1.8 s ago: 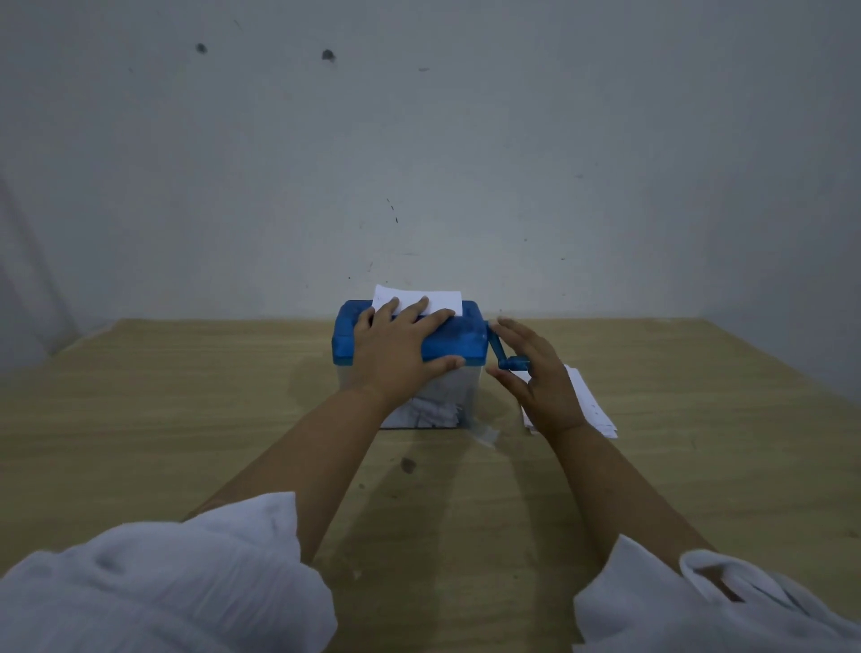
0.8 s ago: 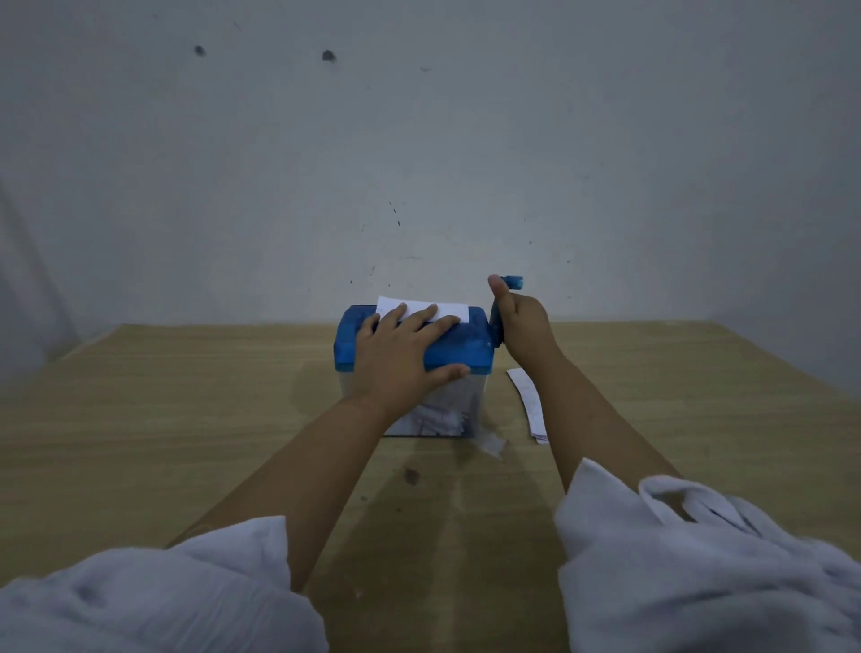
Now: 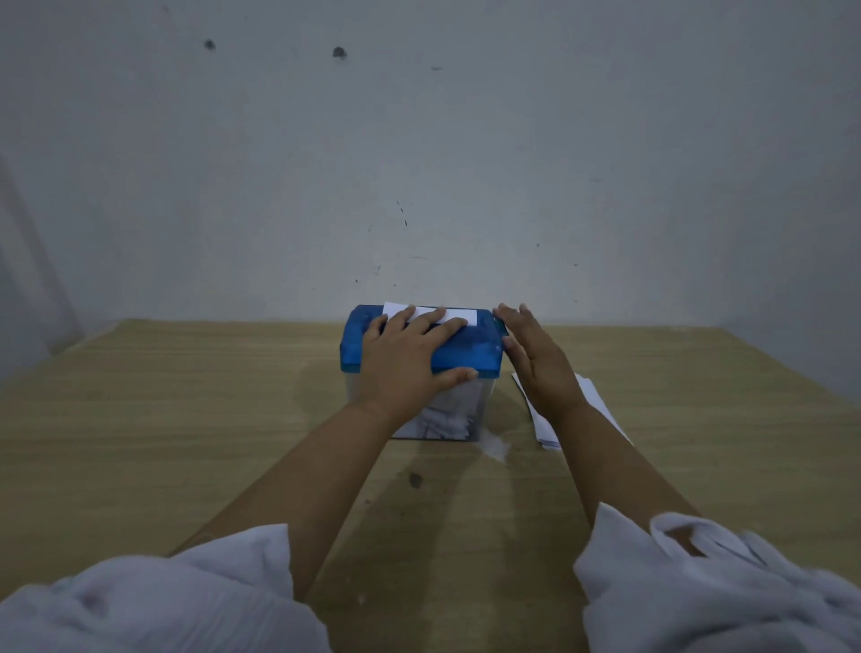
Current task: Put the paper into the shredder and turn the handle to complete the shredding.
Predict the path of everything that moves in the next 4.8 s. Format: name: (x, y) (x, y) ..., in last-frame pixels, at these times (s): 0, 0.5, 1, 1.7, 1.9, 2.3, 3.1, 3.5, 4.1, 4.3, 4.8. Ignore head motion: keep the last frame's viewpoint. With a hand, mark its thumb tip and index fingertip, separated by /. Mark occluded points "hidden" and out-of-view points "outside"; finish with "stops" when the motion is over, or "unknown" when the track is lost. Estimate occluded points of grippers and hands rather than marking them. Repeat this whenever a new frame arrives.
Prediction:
left hand: (475, 361)/(462, 308) (474, 359)/(459, 307) (474, 359)/(460, 307) (474, 356)/(458, 305) (473, 358)/(458, 306) (474, 357)/(459, 305) (473, 357)/(458, 305) (485, 364)/(462, 308) (473, 355)/(457, 303) (483, 381)/(473, 335) (582, 470)/(567, 424)
right hand: (506, 334)/(497, 308) (500, 327)/(488, 362) (507, 309)/(498, 371) (509, 325)/(501, 374) (555, 351)/(536, 353) (501, 376)/(501, 323) (504, 328)/(493, 332) (504, 296)/(501, 337) (506, 327)/(508, 365) (567, 357)/(566, 391) (582, 413)/(613, 410)

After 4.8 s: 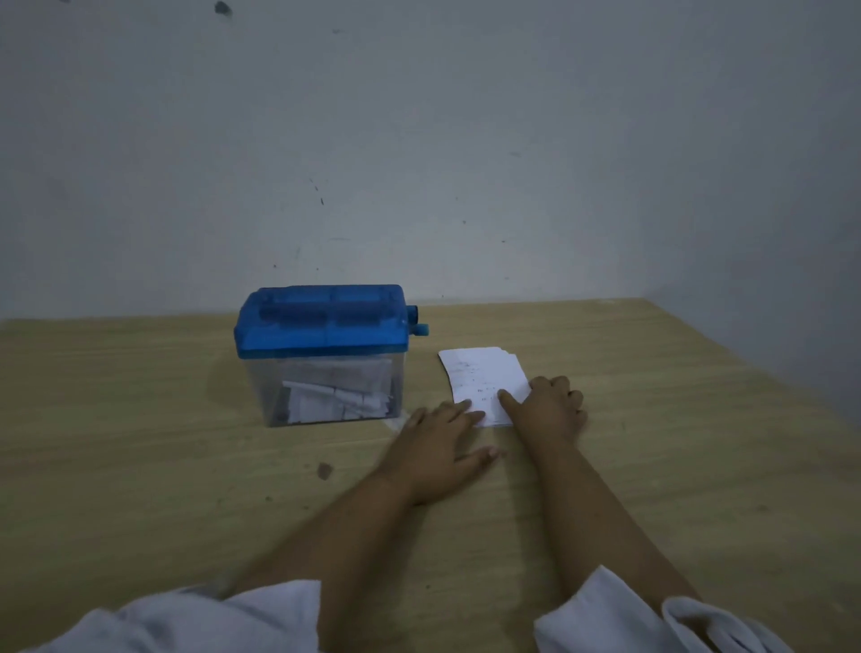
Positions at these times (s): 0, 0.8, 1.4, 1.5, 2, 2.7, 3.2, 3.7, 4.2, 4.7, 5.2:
white paper sheet with handwritten lines: (484, 382) (494, 374) (494, 304) (462, 289) (322, 268) (314, 260) (308, 261) (306, 240) (295, 239) (316, 295) (312, 297)
left hand: (496, 446)/(486, 401) (498, 447)/(481, 399) (450, 325)/(438, 297) (430, 291)/(403, 261) (297, 271)/(303, 256) (290, 266)/(294, 256) (284, 274)/(287, 255) (283, 276)/(258, 242) (341, 303)/(328, 243) (379, 345)/(347, 280) (384, 348)/(363, 281)
right hand: (504, 389)/(535, 384) (537, 375)/(538, 377) (520, 327)/(530, 313) (498, 313)/(510, 295) (370, 280)/(361, 270) (362, 276)/(357, 255) (362, 276)/(372, 244) (358, 279)/(364, 265) (357, 286)/(359, 271) (429, 299)/(407, 301) (423, 362)/(410, 364)

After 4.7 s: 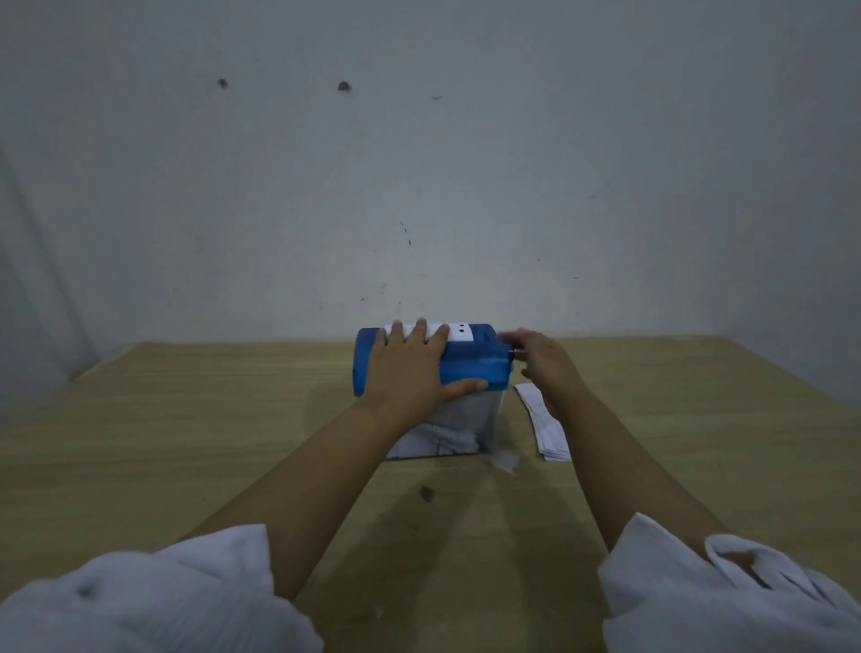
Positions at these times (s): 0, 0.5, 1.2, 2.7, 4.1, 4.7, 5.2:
left hand: (482, 378)/(448, 316) (486, 381)/(463, 318) (485, 386)/(468, 330) stops
right hand: (520, 335)/(497, 336) (514, 395)/(500, 397) (539, 311)/(535, 310) (549, 333)/(533, 334) (550, 346)/(539, 355) (509, 300)/(512, 323) (513, 389)/(528, 410)

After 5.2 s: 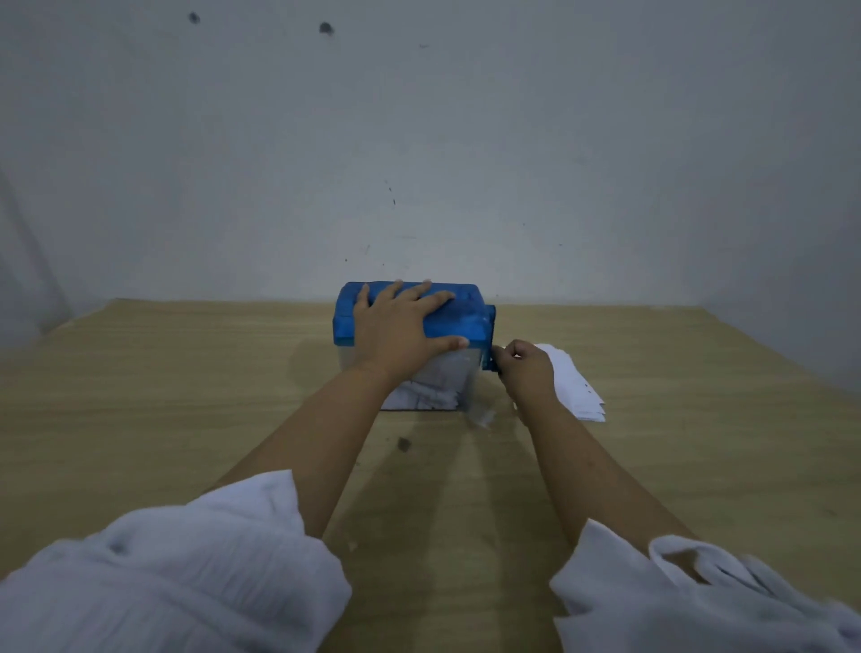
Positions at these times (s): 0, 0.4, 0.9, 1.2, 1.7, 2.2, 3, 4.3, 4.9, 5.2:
blue-lidded hand-crank paper shredder: (412, 345) (413, 346) (413, 344) (414, 344) (412, 341) (398, 349) (391, 336) (399, 342) stops
white paper sheet with handwritten table: (568, 382) (568, 382) (568, 382) (568, 382) (568, 382) (568, 382) (568, 382) (543, 372) (503, 275) (421, 243)
left hand: (467, 333)/(449, 283) (467, 331)/(450, 283) (454, 351)/(442, 287) (450, 358)/(430, 315) (400, 298)/(389, 295) (445, 338)/(406, 299) (383, 317)/(358, 275) (545, 418)/(535, 388) (478, 292)/(464, 270) (394, 267)/(399, 258)
right hand: (493, 348)/(505, 368) (504, 331)/(516, 357) (507, 290)/(492, 302) (471, 280)/(454, 288) (485, 314)/(463, 321) (491, 309)/(473, 303) (441, 315)/(442, 287) (578, 375)/(579, 377) (534, 289)/(537, 283) (458, 258)/(453, 242)

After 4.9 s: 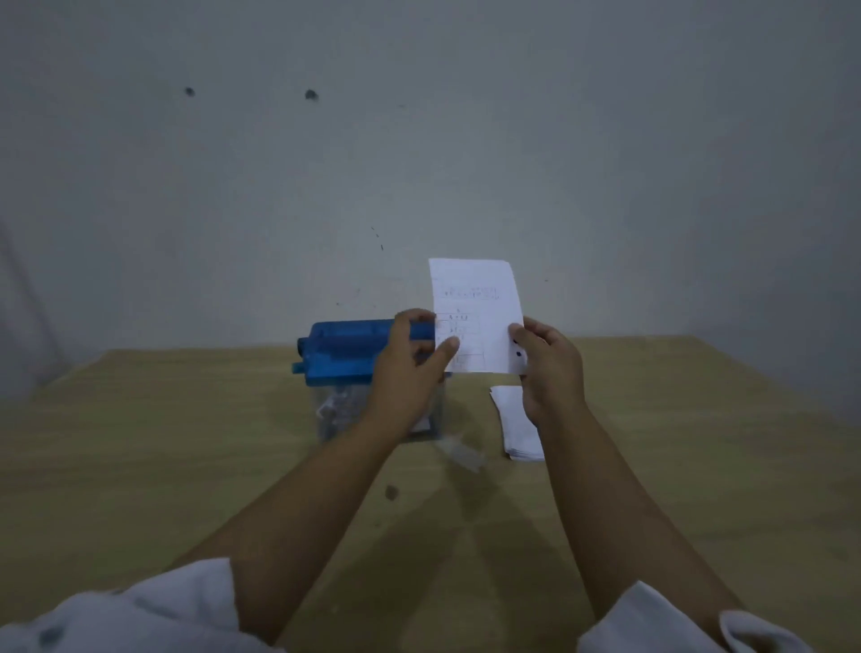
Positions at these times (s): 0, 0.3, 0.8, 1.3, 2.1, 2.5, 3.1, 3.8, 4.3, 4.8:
blue-lidded hand-crank paper shredder: (375, 381) (375, 381) (375, 381) (375, 381) (375, 381) (376, 404) (379, 402) (377, 403) (376, 400) (382, 399)
white paper sheet with handwritten table: (476, 316) (394, 288) (371, 277) (376, 311) (377, 306) (356, 340) (365, 340) (364, 340) (355, 337) (355, 333)
left hand: (451, 334)/(437, 313) (370, 312)/(375, 303) (350, 313)/(353, 306) (354, 329)/(355, 320) (369, 342)/(377, 323) (316, 297)/(327, 302) (338, 336)/(333, 348) (269, 284)/(298, 304) (276, 367)/(283, 370) (301, 391)/(305, 399)
right hand: (510, 327)/(513, 320) (434, 300)/(429, 284) (407, 302)/(402, 289) (414, 313)/(421, 290) (419, 324)/(425, 301) (380, 347)/(390, 361) (352, 380)/(382, 349) (352, 382)/(387, 353) (350, 382)/(380, 336) (362, 375)/(375, 334)

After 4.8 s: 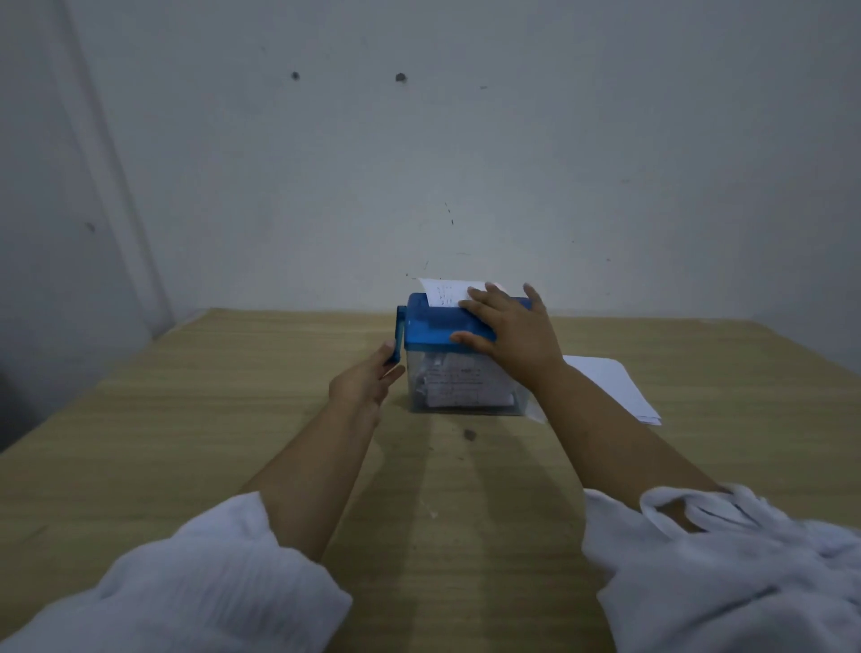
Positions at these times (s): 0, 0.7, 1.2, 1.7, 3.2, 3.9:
white paper sheet with handwritten table: (453, 292) (459, 259) stops
left hand: (400, 343)/(398, 352) (399, 349)/(400, 357) (394, 302)/(394, 332) (425, 296)/(425, 309) (417, 287)/(399, 265) (391, 260)/(387, 261)
right hand: (455, 330)/(463, 298) (425, 335)/(448, 303) (426, 334)/(446, 302) (428, 334)/(442, 299) (427, 333)/(437, 296) (416, 327)/(433, 295)

